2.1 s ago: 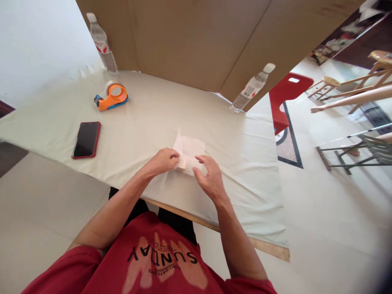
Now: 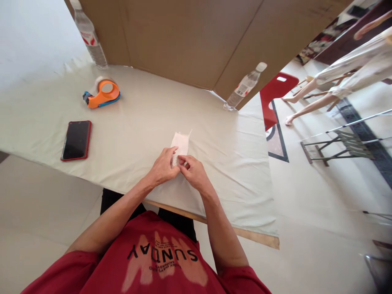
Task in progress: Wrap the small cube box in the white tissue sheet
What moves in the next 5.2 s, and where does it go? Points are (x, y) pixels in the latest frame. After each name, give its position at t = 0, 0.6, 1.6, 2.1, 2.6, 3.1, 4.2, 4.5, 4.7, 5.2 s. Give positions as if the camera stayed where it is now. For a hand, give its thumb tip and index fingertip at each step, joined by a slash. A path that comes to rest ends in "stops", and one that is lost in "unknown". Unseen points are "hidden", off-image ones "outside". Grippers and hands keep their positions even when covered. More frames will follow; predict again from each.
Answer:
white tissue sheet: (180, 146) (181, 148) (179, 146) (178, 157) (178, 167) (177, 160) (179, 153) stops
small cream cube box: hidden hidden hidden hidden (178, 167) (177, 162) (179, 154) stops
left hand: (175, 166)/(178, 148) (178, 164)/(180, 151) (178, 163)/(184, 157) (178, 163)/(176, 145) (173, 167)/(174, 163) (177, 157)/(176, 149) (177, 155)/(175, 140) (178, 156)/(173, 139) (179, 156)/(174, 138) (179, 155)/(176, 140)
right hand: (181, 166)/(175, 158) (191, 157)/(187, 147) (182, 145)/(184, 146) (183, 158)/(179, 156) (178, 175)/(176, 163) (181, 153)/(181, 158) (179, 155)/(180, 148) (181, 153)/(180, 148) (184, 145)/(182, 143) (181, 145)/(180, 149)

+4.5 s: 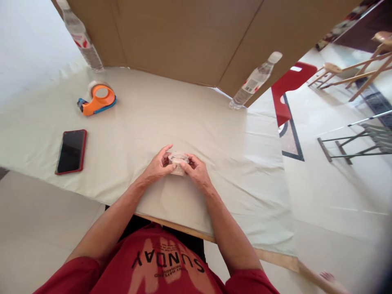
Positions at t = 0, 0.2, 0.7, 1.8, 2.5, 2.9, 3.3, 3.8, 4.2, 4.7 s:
left hand: (177, 166)/(172, 145) (177, 166)/(173, 144) (178, 165)/(176, 146) (174, 160)/(176, 157) (174, 160)/(176, 156) (168, 156)/(168, 149) (158, 185)/(156, 166) (156, 188)/(157, 174) (172, 170)/(176, 161) (179, 167)/(178, 162)
right hand: (180, 162)/(180, 155) (183, 153)/(182, 149) (180, 154)/(179, 157) (175, 170)/(177, 158) (175, 169)/(176, 153) (197, 154)/(197, 144) (219, 169)/(225, 161) (244, 175)/(249, 171) (188, 150)/(184, 145) (180, 152)/(179, 154)

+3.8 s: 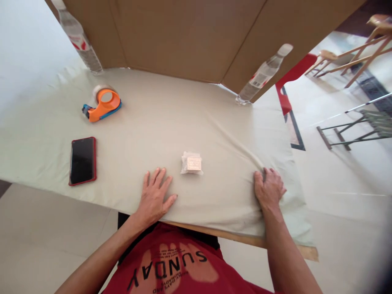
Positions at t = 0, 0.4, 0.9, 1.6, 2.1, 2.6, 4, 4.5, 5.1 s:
small cream cube box: (194, 165) (194, 165) (194, 166) (194, 166) (194, 166) (192, 167) (196, 170) (192, 172) (192, 175)
left hand: (172, 192)/(171, 178) (188, 173)/(191, 163) (194, 169)/(192, 164) (193, 168)/(192, 163) (194, 169)/(191, 164) (187, 168)/(184, 162) (189, 173)/(186, 161) (188, 171)/(185, 162) (182, 163)/(179, 166)
right hand: (257, 172)/(261, 168) (201, 152)/(196, 147) (193, 154)/(192, 156) (195, 167)/(191, 162) (193, 171)/(190, 159) (191, 172)/(190, 158) (200, 161)/(198, 158) (202, 147)/(200, 152) (192, 170)/(192, 156)

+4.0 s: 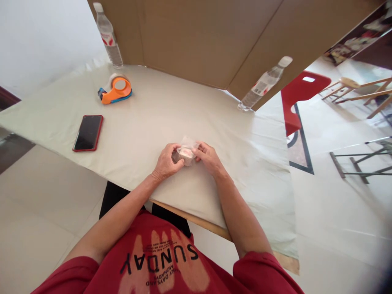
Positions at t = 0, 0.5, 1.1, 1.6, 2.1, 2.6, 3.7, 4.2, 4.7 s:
white tissue sheet: (186, 152) (184, 151) (187, 146) (184, 144) (188, 143) (188, 149) (181, 150) (180, 150) (179, 153)
small cream cube box: (186, 154) (181, 154) (181, 156) (181, 156) (181, 156) (181, 156) (226, 155) stops
left hand: (181, 161)/(180, 148) (180, 157)/(178, 148) (176, 149)/(172, 152) (157, 149)/(158, 144) (171, 154)/(183, 137) (178, 180)/(163, 184) (175, 178)/(178, 147) (176, 178)/(176, 147) (175, 168)/(173, 144)
right hand: (192, 148)/(192, 148) (195, 135)/(194, 140) (184, 157)/(186, 145) (199, 152)/(194, 152) (193, 151)/(183, 142) (191, 169)/(192, 175) (227, 160)/(233, 150) (182, 171)/(184, 149) (188, 170)/(190, 153)

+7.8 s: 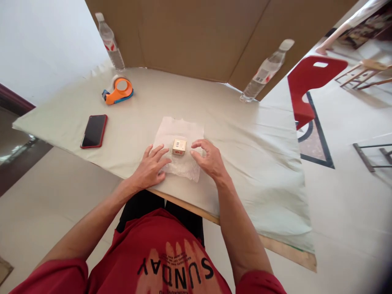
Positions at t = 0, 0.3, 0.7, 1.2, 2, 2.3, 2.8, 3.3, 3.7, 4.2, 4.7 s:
white tissue sheet: (179, 147) (178, 140) (180, 136) (181, 138) (181, 139) (179, 139) (180, 136) (188, 137) (190, 144) (186, 143) (185, 142)
left hand: (162, 172)/(170, 165) (168, 156)/(169, 158) (175, 154)/(176, 149) (178, 149)/(176, 150) (163, 145)/(164, 142) (161, 143)/(154, 138) (164, 147)/(158, 148) (174, 144)/(173, 145) (175, 153)/(179, 155) (180, 159)/(182, 153) (181, 157)/(184, 155)
right hand: (193, 152)/(190, 149) (185, 171)/(183, 161) (189, 150)/(188, 150) (187, 150)/(189, 155) (177, 158)/(173, 150) (176, 154)/(174, 150) (175, 154)/(174, 151) (176, 156)/(175, 146) (205, 156)/(207, 150) (195, 152)/(202, 143) (194, 152)/(197, 137)

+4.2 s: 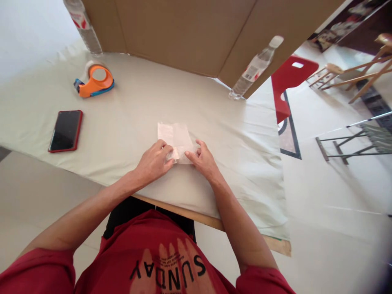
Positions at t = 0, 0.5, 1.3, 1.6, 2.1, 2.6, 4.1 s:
white tissue sheet: (176, 142) (175, 141) (172, 138) (171, 138) (173, 139) (172, 141) (173, 152)
left hand: (171, 160)/(172, 154) (171, 158)/(175, 155) (172, 158)/(173, 146) (171, 153)/(171, 153) (172, 154)/(176, 143) (171, 154)/(178, 150) (170, 154)/(171, 139)
right hand: (186, 152)/(193, 141) (185, 152)/(188, 136) (175, 159)/(175, 137) (178, 159)/(174, 135) (179, 144)/(176, 130) (174, 134)/(178, 129) (174, 153)/(172, 155)

